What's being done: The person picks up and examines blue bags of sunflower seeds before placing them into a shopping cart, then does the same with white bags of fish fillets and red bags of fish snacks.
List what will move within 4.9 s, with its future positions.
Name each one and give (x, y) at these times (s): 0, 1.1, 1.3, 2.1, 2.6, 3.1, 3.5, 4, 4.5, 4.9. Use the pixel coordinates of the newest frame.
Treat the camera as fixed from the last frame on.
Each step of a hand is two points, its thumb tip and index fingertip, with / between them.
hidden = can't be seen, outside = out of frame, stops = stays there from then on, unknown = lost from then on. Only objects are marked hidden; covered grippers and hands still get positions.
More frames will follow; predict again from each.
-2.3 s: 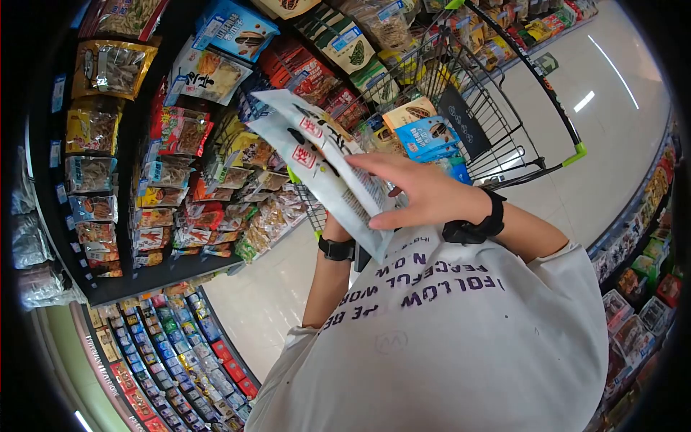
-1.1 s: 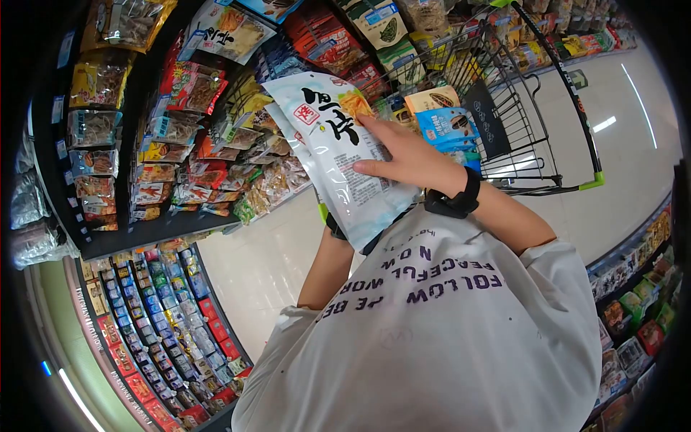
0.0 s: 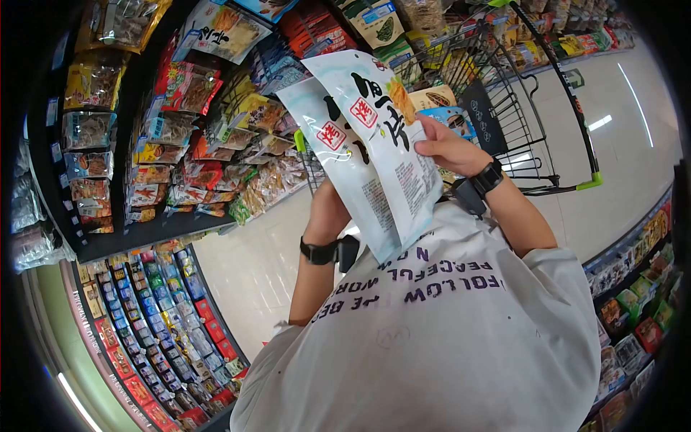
white fish fillet bag: (383, 135) (409, 124) (414, 132) (433, 133) (424, 138) (364, 163) (326, 180) (386, 173) (444, 152) (451, 153)
white fish fillet bag: (340, 162) (321, 145) (326, 152) (348, 152) (358, 151) (335, 156) (304, 209) (340, 205) hidden hidden
left hand: (352, 176)/(356, 161) (324, 176)/(319, 157) (325, 175)/(323, 158) (320, 180)/(317, 163) (337, 181)/(338, 164) (322, 191)/(319, 178) (297, 190)/(308, 178) (373, 139)/(386, 135) (424, 149)/(424, 143) (433, 154)/(428, 148)
right hand: (417, 149)/(398, 118) (447, 134)/(443, 114) (449, 131)/(441, 118) (458, 127)/(447, 120) (434, 138)/(423, 129) (389, 177)/(381, 164) (395, 160)/(380, 177) (427, 162)/(432, 149) (468, 151)/(484, 127) (449, 162)/(454, 163)

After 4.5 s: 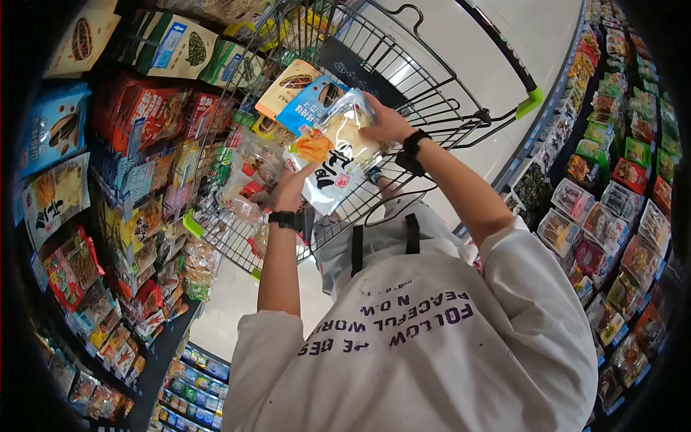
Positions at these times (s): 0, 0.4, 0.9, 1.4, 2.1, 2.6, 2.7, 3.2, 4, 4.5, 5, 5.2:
white fish fillet bag: (335, 151) (342, 137) (344, 145) (351, 125) (351, 125) (351, 125) (351, 125) (351, 125) (351, 125) (351, 125) hidden hidden
red fish snack bag: (72, 268) (72, 268) (72, 268) (72, 268) (72, 268) (72, 268) (72, 268) (71, 273) (88, 315) (140, 341) (227, 386) (233, 396)
left hand: (312, 163)/(307, 152) (324, 151)/(315, 146) (299, 160)/(297, 151) (287, 248)/(284, 247) (294, 277)/(292, 271) (213, 306)/(211, 297) (158, 309)/(147, 302) (78, 287)/(74, 283) (88, 332)/(83, 323) (145, 354)/(140, 343) (231, 405)/(225, 395) (239, 410)/(234, 402)
right hand: (361, 134)/(365, 92) (346, 151)/(351, 145) (380, 133)/(378, 129) (400, 198)/(401, 190) (385, 225)/(381, 210) (274, 309)/(262, 291) (204, 324)/(189, 308) (77, 282)/(60, 253) (87, 328)/(79, 316) (149, 362)/(139, 349) (244, 397)/(229, 382) (247, 412)/(225, 393)

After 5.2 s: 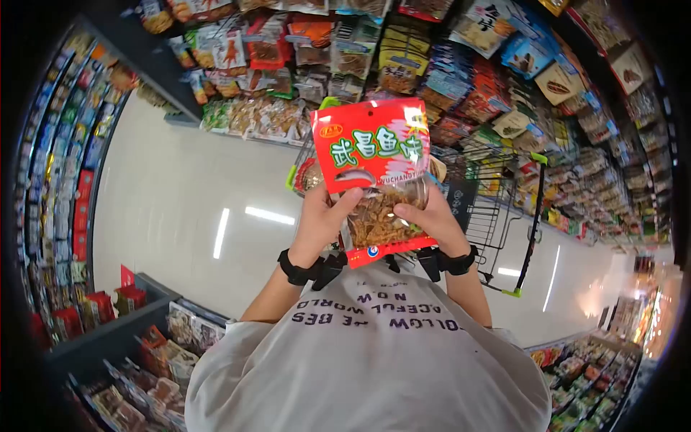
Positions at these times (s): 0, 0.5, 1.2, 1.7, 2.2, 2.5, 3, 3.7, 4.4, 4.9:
red fish snack bag: (376, 181) (401, 237) (519, 270) (487, 237) (405, 191) (396, 180) (386, 180) (377, 184) (380, 189) (384, 187)
red fish snack bag: hidden (338, 219) (469, 267) (456, 213) (410, 112) (400, 88) (389, 88) (385, 89) (399, 98) (398, 96)
left hand: (357, 191)/(358, 181) (375, 259)/(371, 234) (463, 280)/(460, 270) (457, 238)/(455, 226) (363, 141)/(385, 137) (376, 143)/(374, 123) (351, 132)/(358, 127) (339, 131)/(351, 124) (339, 141)/(352, 133) (355, 130)/(369, 135)
right hand: (393, 209)/(397, 172) (421, 283)/(410, 244) (525, 299)/(525, 285) (497, 270)/(495, 254) (433, 218)/(440, 182) (416, 205)/(422, 175) (411, 199)/(407, 184) (411, 173)/(402, 179) (415, 186)/(410, 188) (411, 194)/(410, 181)

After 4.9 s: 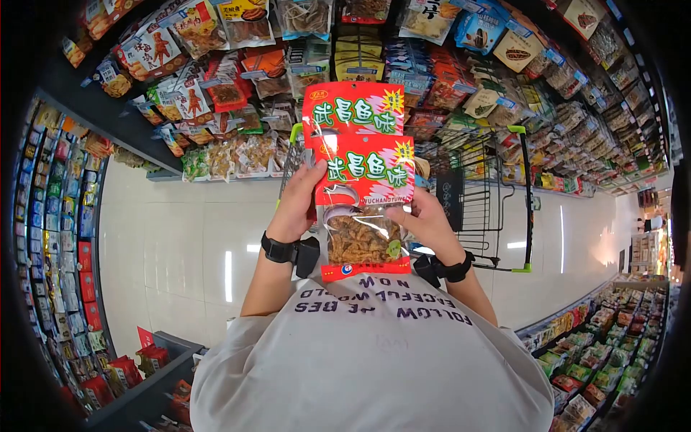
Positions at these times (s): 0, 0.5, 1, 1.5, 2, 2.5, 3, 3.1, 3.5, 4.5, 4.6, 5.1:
red fish snack bag: (365, 205) (401, 204) (431, 183) (414, 180) (413, 183) (413, 194) (466, 211) (483, 219) (535, 236) (537, 246) (542, 251) (538, 253)
red fish snack bag: (354, 113) (344, 155) (335, 156) (319, 167) (312, 175) (340, 190) (411, 201) (432, 208) (493, 229) (551, 200) (560, 211) (520, 237)
left hand: (320, 159)/(336, 159) (326, 170)/(335, 166) (309, 177)/(315, 170) (287, 183)/(294, 175) (273, 183)/(284, 174) (309, 190)/(317, 179) (381, 195)/(387, 186) (409, 205)/(411, 192) (473, 232)/(469, 209) (520, 260)/(515, 245) (527, 270)/(522, 254) (521, 271)/(513, 253)
right hand: (390, 208)/(388, 194) (419, 216)/(412, 204) (456, 194)/(450, 187) (445, 190)/(432, 184) (445, 187)/(438, 181) (443, 182)/(424, 179) (475, 204)/(455, 201) (491, 216)/(473, 211) (516, 257)/(502, 244) (542, 283)/(564, 255) (547, 278)/(573, 252) (539, 282)/(536, 263)

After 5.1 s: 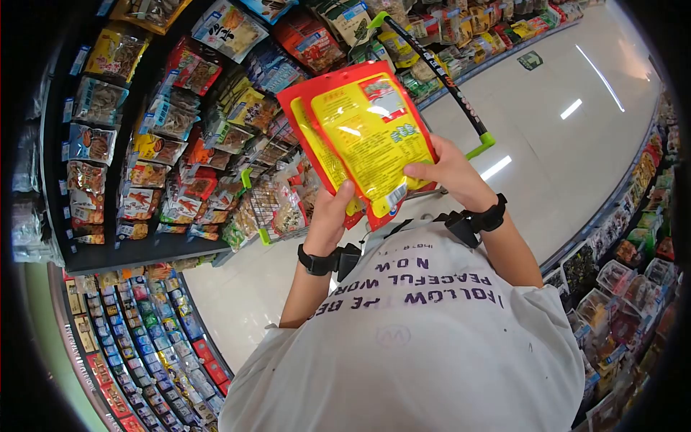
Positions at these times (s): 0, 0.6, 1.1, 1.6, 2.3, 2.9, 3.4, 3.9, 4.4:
red fish snack bag: (369, 140) (384, 149) (363, 187) (355, 206) (362, 203) (370, 171) (377, 159) (389, 142) (383, 169)
red fish snack bag: (315, 151) (291, 185) (279, 148) (277, 137) (302, 132) (272, 181) (280, 196) (274, 193) (317, 200)
left hand: (349, 181)/(352, 162) (335, 227)/(328, 198) (302, 204)/(310, 188) (319, 196)/(315, 174) (322, 194)/(329, 176) (298, 218)/(299, 196) (312, 242)/(314, 221) (269, 229)/(279, 209) (301, 226)/(318, 217)
right hand: (405, 170)/(401, 146) (412, 204)/(404, 175) (401, 225)/(391, 205) (395, 241)/(377, 217) (401, 244)/(381, 219) (407, 207)/(392, 183) (409, 202)/(396, 174) (419, 163)/(412, 157) (405, 171)/(391, 167)

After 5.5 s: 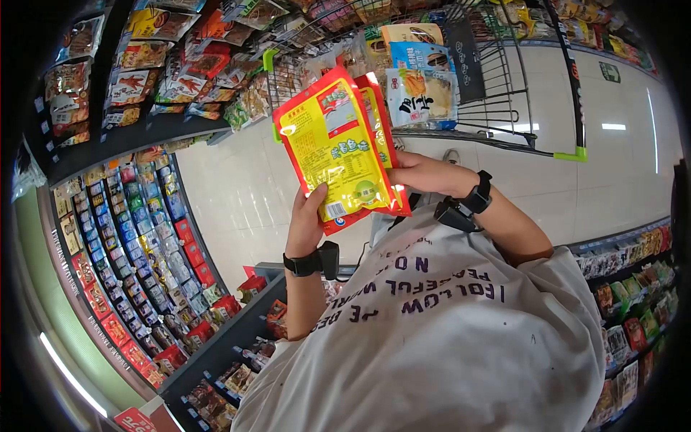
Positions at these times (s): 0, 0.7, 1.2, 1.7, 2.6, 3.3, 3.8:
red fish snack bag: (380, 130) (276, 67) (311, 116) (356, 108) (414, 46) (346, 87) (368, 31)
red fish snack bag: (333, 151) (251, 118) hidden hidden hidden hidden hidden
left hand: (321, 184)/(325, 174) (255, 155)/(247, 142) (297, 139)/(296, 122) (321, 103)/(326, 80) (368, 74)/(378, 62) (315, 69)/(324, 63) (348, 37)/(347, 36)
right hand: (384, 178)/(364, 159) (320, 118)/(328, 133) (338, 92)/(341, 114) (385, 115)/(385, 104) (407, 63)/(433, 51) (410, 71)/(393, 77) (389, 27)/(397, 18)

